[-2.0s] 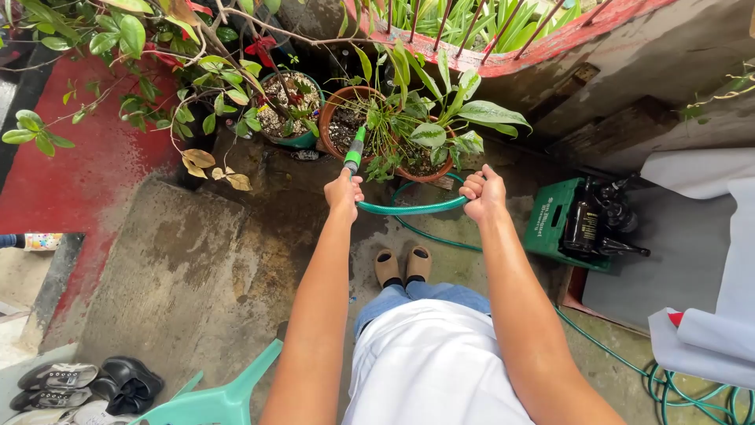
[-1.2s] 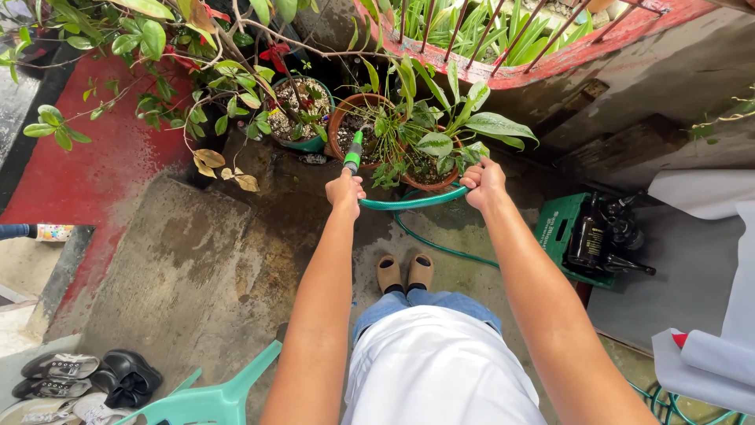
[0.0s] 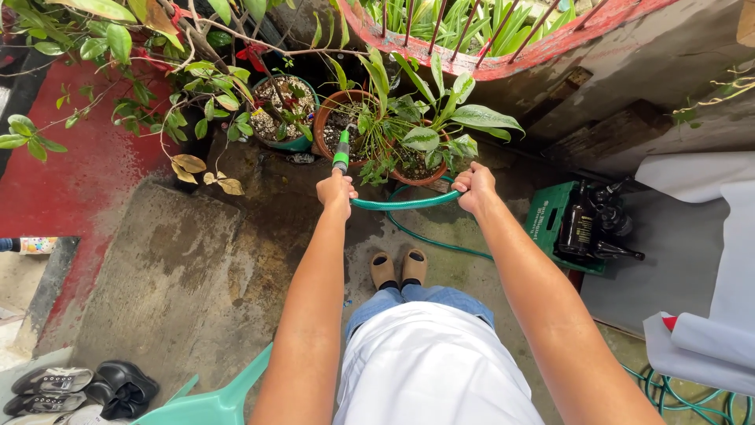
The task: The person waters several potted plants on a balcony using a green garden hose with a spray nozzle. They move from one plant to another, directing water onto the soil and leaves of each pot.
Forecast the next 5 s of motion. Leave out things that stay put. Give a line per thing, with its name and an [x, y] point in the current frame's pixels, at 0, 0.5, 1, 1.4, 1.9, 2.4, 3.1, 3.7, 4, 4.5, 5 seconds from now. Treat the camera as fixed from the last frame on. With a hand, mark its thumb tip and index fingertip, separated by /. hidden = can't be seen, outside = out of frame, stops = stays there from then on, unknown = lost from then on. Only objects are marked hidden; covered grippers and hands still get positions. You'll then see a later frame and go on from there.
green garden hose with spray nozzle: [403, 205] [408, 207] [408, 209] [405, 212] [406, 217] [407, 221] [407, 223] stops
left hand: [338, 171]/[353, 181] [342, 172]/[356, 183] [341, 174]/[356, 184] [341, 179]/[355, 188] [342, 183]/[356, 193] [342, 188]/[355, 197] stops
right hand: [473, 165]/[472, 173] [477, 168]/[477, 176] [475, 170]/[475, 178] [473, 175]/[473, 183] [474, 180]/[474, 187] [473, 183]/[472, 192] [473, 186]/[473, 194] [469, 189]/[469, 196] [469, 190]/[469, 198] stops

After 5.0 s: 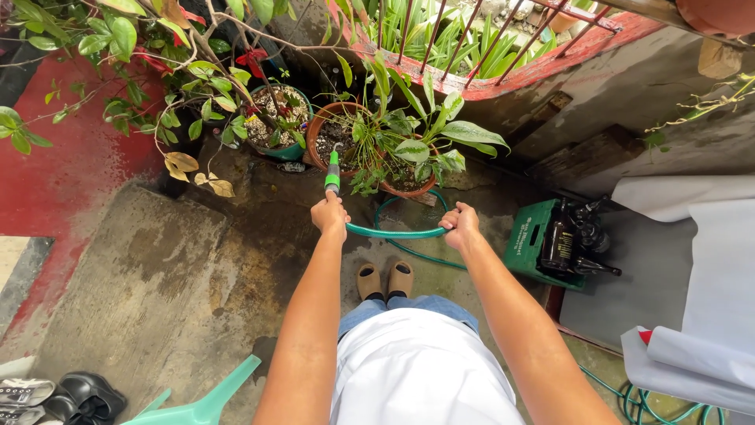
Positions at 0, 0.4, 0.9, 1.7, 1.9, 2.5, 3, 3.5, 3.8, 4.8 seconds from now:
green garden hose with spray nozzle: [396, 235] [394, 246] [391, 250] [393, 253] [393, 253] [398, 249] [396, 247] [397, 246] [395, 248] [389, 236]
right hand: [458, 206]/[458, 213] [447, 204]/[451, 215] [432, 205]/[436, 212] [430, 215]/[431, 224] [432, 216]/[431, 225] [439, 210]/[439, 219] [434, 208]/[437, 218] [431, 206]/[436, 216] [430, 211]/[435, 220] [442, 199]/[442, 207]

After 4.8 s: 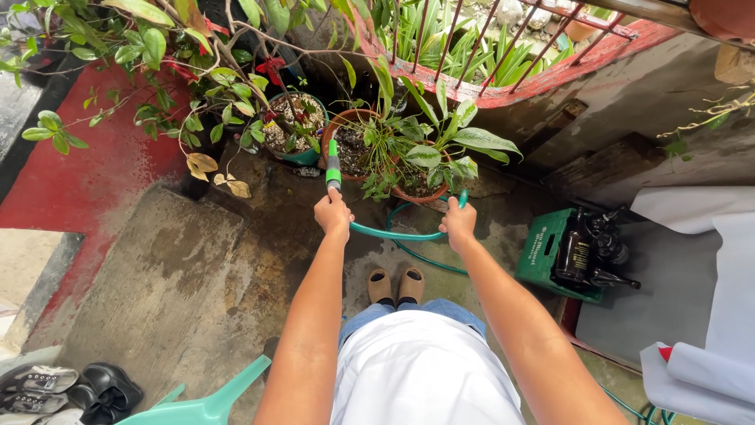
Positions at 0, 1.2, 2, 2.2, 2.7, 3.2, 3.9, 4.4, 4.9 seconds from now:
green garden hose with spray nozzle: [399, 236] [403, 251] [406, 252] [407, 255] [407, 245] [409, 214] [415, 223] [413, 217] [422, 229]
left hand: [333, 193]/[344, 198] [339, 210]/[351, 218] [346, 209]/[357, 217] [347, 212]/[358, 219] [342, 204]/[355, 211] [339, 185]/[356, 191] [353, 179]/[365, 186] [349, 173]/[359, 181] [365, 184]/[376, 192]
right hand: [452, 201]/[451, 208] [453, 212]/[454, 220] [460, 218]/[461, 224] [461, 221]/[462, 228] [464, 212]/[467, 220] [475, 184]/[479, 188] [483, 192]/[487, 197] [478, 192]/[480, 194] [487, 204]/[491, 206]

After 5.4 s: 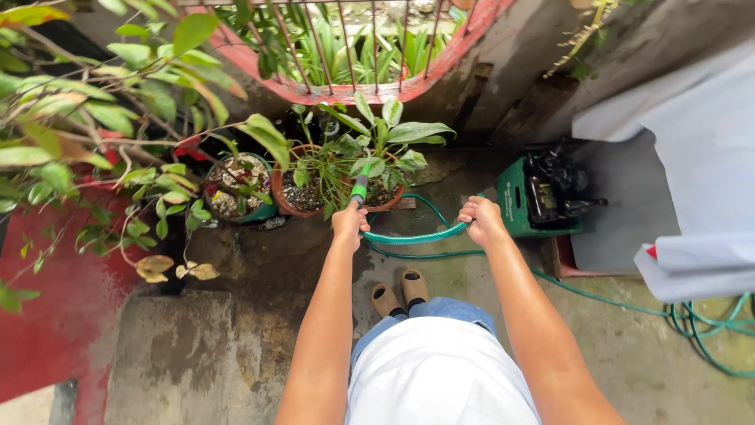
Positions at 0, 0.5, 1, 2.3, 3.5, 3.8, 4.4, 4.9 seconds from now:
green garden hose with spray nozzle: [414, 240] [440, 254] [456, 260] [525, 304] [716, 391] [746, 398] outside outside
left hand: [356, 205]/[366, 214] [386, 210]/[396, 222] [395, 228]/[404, 236] [462, 270]/[473, 280] [660, 340]/[672, 356] [695, 347]/[703, 358] outside outside
right hand: [471, 201]/[474, 201] [500, 220]/[505, 221] [504, 224]/[512, 225] [572, 262]/[568, 264] outside/[749, 363] outside outside outside

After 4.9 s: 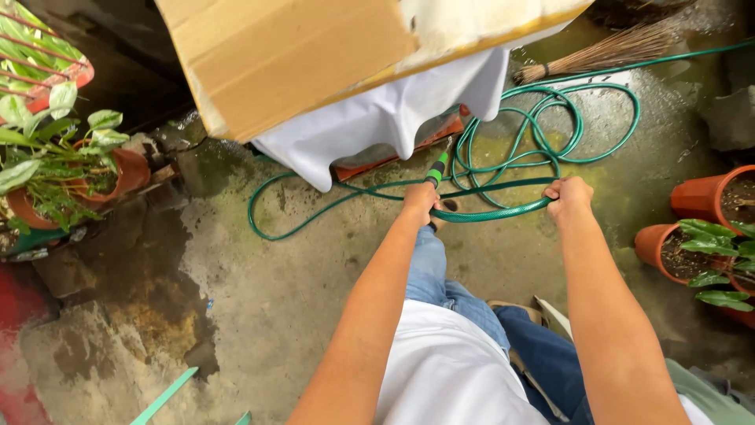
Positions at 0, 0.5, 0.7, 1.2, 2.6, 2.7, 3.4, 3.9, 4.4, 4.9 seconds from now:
green garden hose with spray nozzle: [491, 215] [567, 160] [598, 140] [713, 89] outside outside outside outside outside outside
left hand: [429, 189]/[435, 195] [498, 137]/[501, 146] [530, 114]/[531, 124] [635, 52]/[642, 65] outside outside outside outside outside outside
right hand: [564, 183]/[564, 179] [651, 117]/[653, 116] [693, 91]/[684, 89] outside outside outside outside outside outside outside

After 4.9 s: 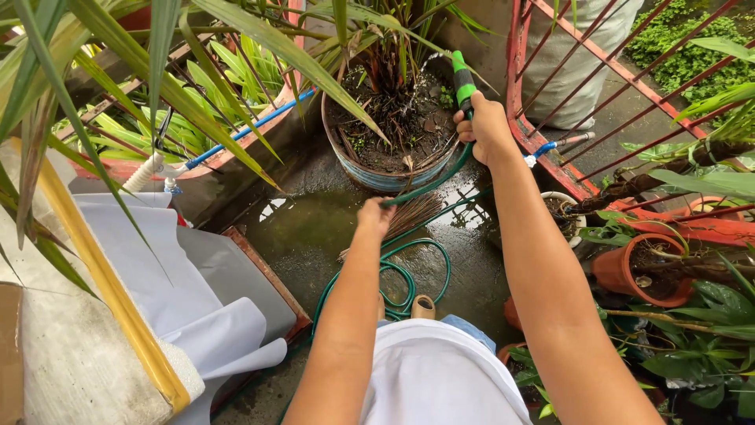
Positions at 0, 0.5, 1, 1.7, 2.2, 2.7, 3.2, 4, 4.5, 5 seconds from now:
green garden hose with spray nozzle: [433, 185] [410, 183] [412, 216] [413, 221] [416, 220] [419, 211] [418, 208] [412, 208] [410, 222] [414, 228]
left hand: [380, 201]/[378, 202] [335, 142]/[338, 144] [346, 163]/[355, 159] [356, 159]/[362, 153] [363, 154]/[370, 149] [362, 146]/[368, 142] [358, 149]/[363, 144] [346, 149]/[354, 148] [352, 161]/[360, 158] [361, 163]/[369, 160]
right hand: [479, 92]/[466, 101] [478, 109]/[469, 112] [477, 143]/[466, 137] [470, 147]/[460, 141] [471, 145]/[461, 139] [477, 139]/[467, 133] [479, 135]/[468, 129] [469, 136]/[458, 133] [464, 146]/[456, 141] [463, 150]/[454, 145]

